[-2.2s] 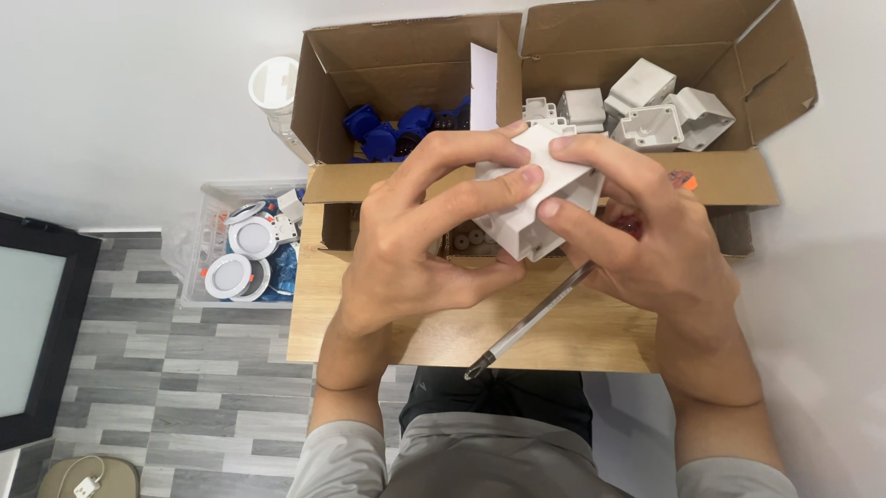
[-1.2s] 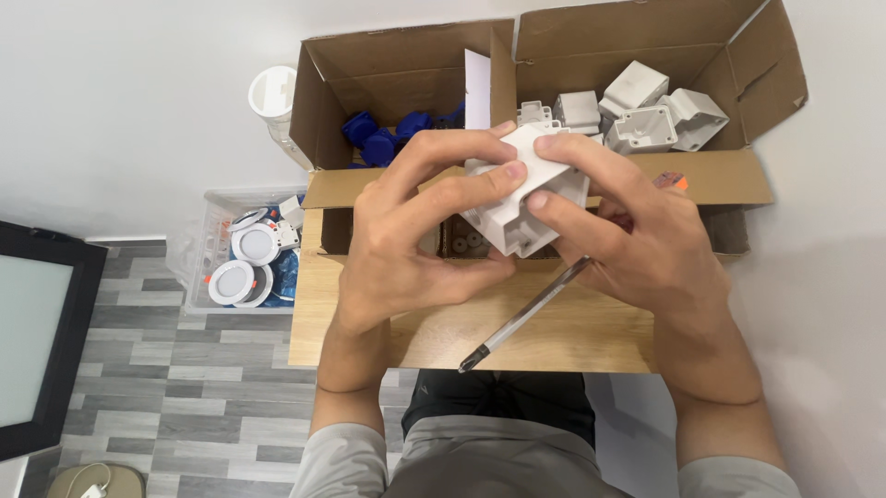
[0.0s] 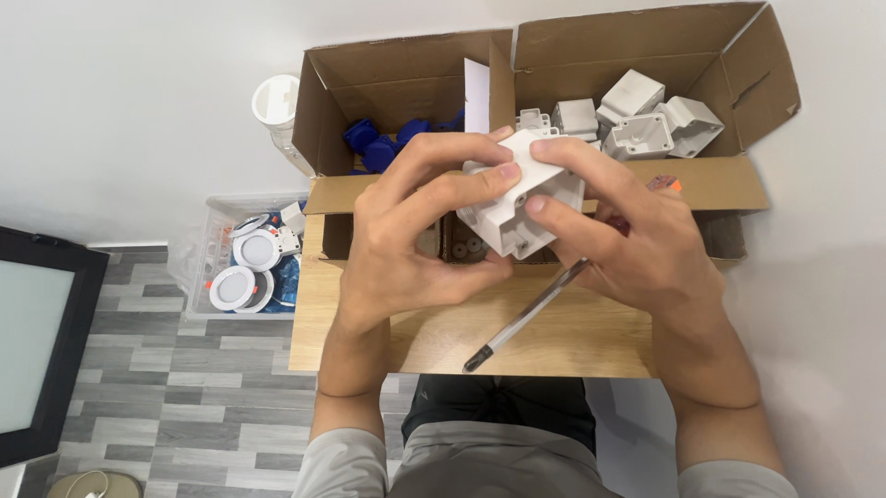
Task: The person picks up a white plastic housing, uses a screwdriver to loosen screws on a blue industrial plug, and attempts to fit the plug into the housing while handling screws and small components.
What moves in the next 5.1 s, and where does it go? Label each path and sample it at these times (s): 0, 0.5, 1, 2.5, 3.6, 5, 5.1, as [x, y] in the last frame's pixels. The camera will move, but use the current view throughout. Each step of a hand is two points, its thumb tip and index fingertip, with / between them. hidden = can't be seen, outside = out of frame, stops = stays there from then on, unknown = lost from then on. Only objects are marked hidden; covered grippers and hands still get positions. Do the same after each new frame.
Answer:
white plastic housing: [523, 194] [522, 193] [521, 194] [525, 192] [523, 190] [499, 222] [497, 228]
orange-handled screwdriver: [574, 270] [573, 269] [573, 271] [572, 266] [572, 263] [598, 288] [601, 298]
left hand: [505, 230]/[512, 178] [504, 228]/[513, 175] [504, 228]/[512, 176] [507, 223]/[519, 174] [506, 222]/[517, 174] [515, 251]/[442, 205] [521, 261]/[453, 195]
right hand: [590, 196]/[536, 208] [594, 195]/[538, 205] [576, 194]/[530, 211] [587, 194]/[528, 206] [596, 199]/[538, 195] [550, 243]/[582, 219] [536, 271]/[575, 219]

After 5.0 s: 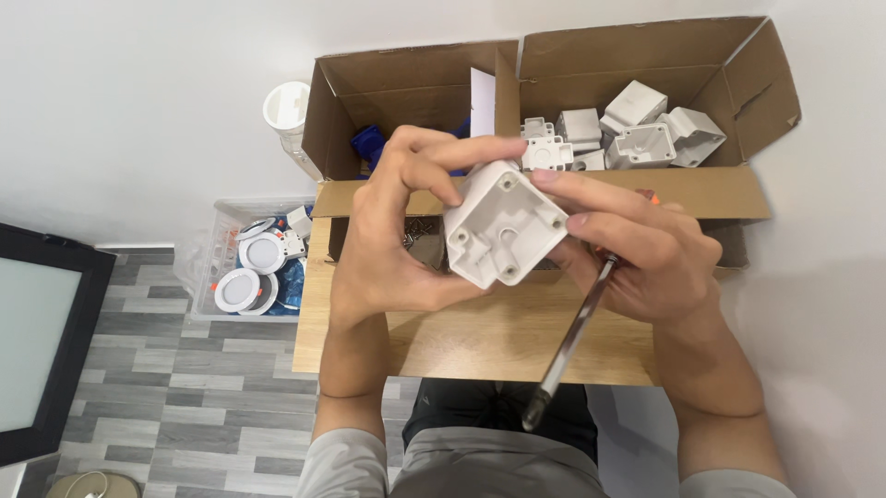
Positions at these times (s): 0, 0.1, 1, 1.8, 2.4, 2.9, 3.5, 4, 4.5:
white plastic housing: [503, 224] [500, 229] [514, 266] [524, 261] [526, 257] [527, 252] [525, 246] stops
orange-handled screwdriver: [598, 290] [602, 300] [603, 311] [583, 318] [576, 320] [575, 319] [574, 313] stops
left hand: [518, 253]/[448, 206] [523, 262]/[458, 196] [534, 277]/[528, 223] [539, 274]/[537, 218] [540, 286]/[543, 218] [530, 253]/[540, 214] [535, 255]/[543, 205] [537, 249]/[543, 201] [535, 250]/[536, 195]
right hand: [552, 246]/[583, 222] [538, 273]/[577, 222] [520, 315]/[576, 248] [535, 330]/[546, 262] [531, 330]/[535, 266] [519, 317]/[536, 263] [519, 300]/[536, 251] [517, 296]/[534, 245] [517, 294]/[529, 237]

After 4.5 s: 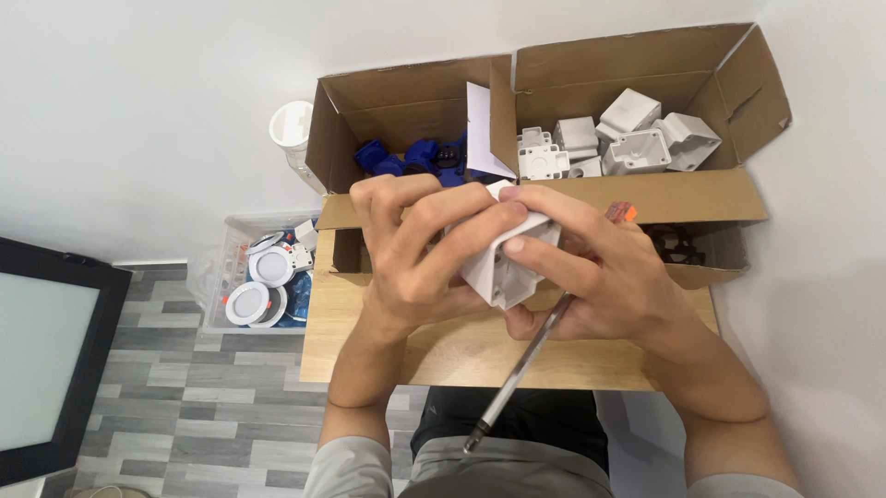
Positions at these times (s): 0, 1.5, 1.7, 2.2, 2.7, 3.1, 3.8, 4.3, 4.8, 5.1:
white plastic housing: [507, 249] [509, 233] [508, 234] [507, 235] [508, 239] [507, 239] [518, 207] [530, 177] [561, 119] [598, 154]
orange-handled screwdriver: [558, 313] [555, 299] [553, 299] [552, 300] [553, 306] [553, 307] [550, 289] [591, 384] [594, 416] [553, 441]
left hand: [515, 256]/[516, 204] [507, 234]/[515, 189] [511, 238]/[516, 188] [511, 239]/[512, 190] [518, 251]/[512, 192] [511, 246]/[512, 190] [537, 265]/[499, 149] [535, 227]/[518, 128] [514, 136]/[571, 84] [487, 181]/[504, 139]
right hand: [505, 299]/[514, 244] [503, 287]/[513, 235] [504, 289]/[510, 231] [503, 299]/[514, 230] [507, 305]/[512, 233] [505, 304]/[508, 237] [493, 265]/[512, 217] [511, 376]/[510, 375] [521, 389]/[522, 392] [509, 400]/[516, 409]

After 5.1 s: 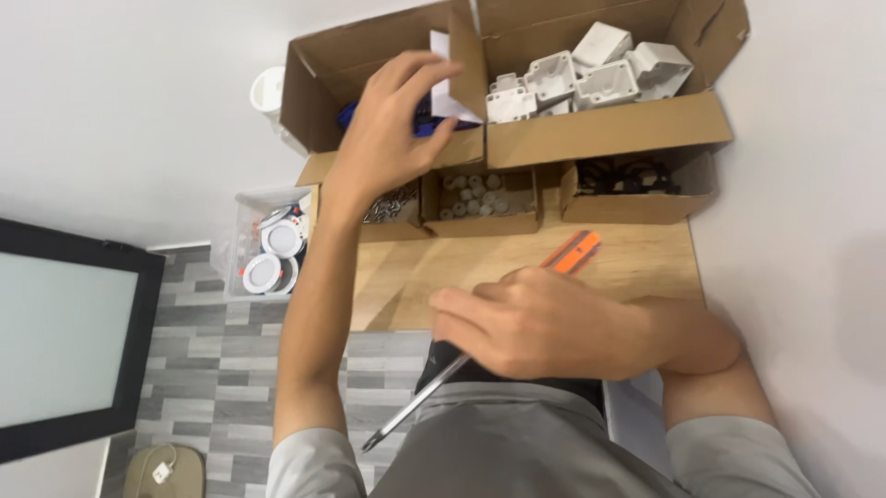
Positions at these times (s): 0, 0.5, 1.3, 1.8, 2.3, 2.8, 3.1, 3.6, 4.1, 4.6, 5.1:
orange-handled screwdriver: [485, 340] [537, 291] [557, 269] [560, 271] [568, 263] [548, 270] [557, 275] stops
blue and white industrial plug: hidden [299, 243] [299, 243] [309, 248] [227, 270] [281, 317] [387, 322] [423, 304] [429, 277] [429, 263] [428, 251]
left hand: [445, 117]/[456, 70] [206, 245]/[191, 230] [335, 253]/[294, 243] [326, 263]/[302, 244] [271, 264]/[260, 249] [362, 318]/[337, 287] [446, 333]/[431, 295] [468, 329]/[460, 290] [472, 306]/[477, 290] [478, 296]/[469, 285] [448, 290]/[467, 293]
right hand: [455, 313]/[465, 323] [495, 289]/[496, 283] [505, 265]/[507, 265] [510, 266]/[509, 265] [533, 265]/[528, 257] [518, 279]/[516, 273] [471, 329]/[471, 287] [478, 324]/[478, 281] [472, 319]/[479, 277] [467, 312]/[476, 271] [467, 307]/[475, 268]

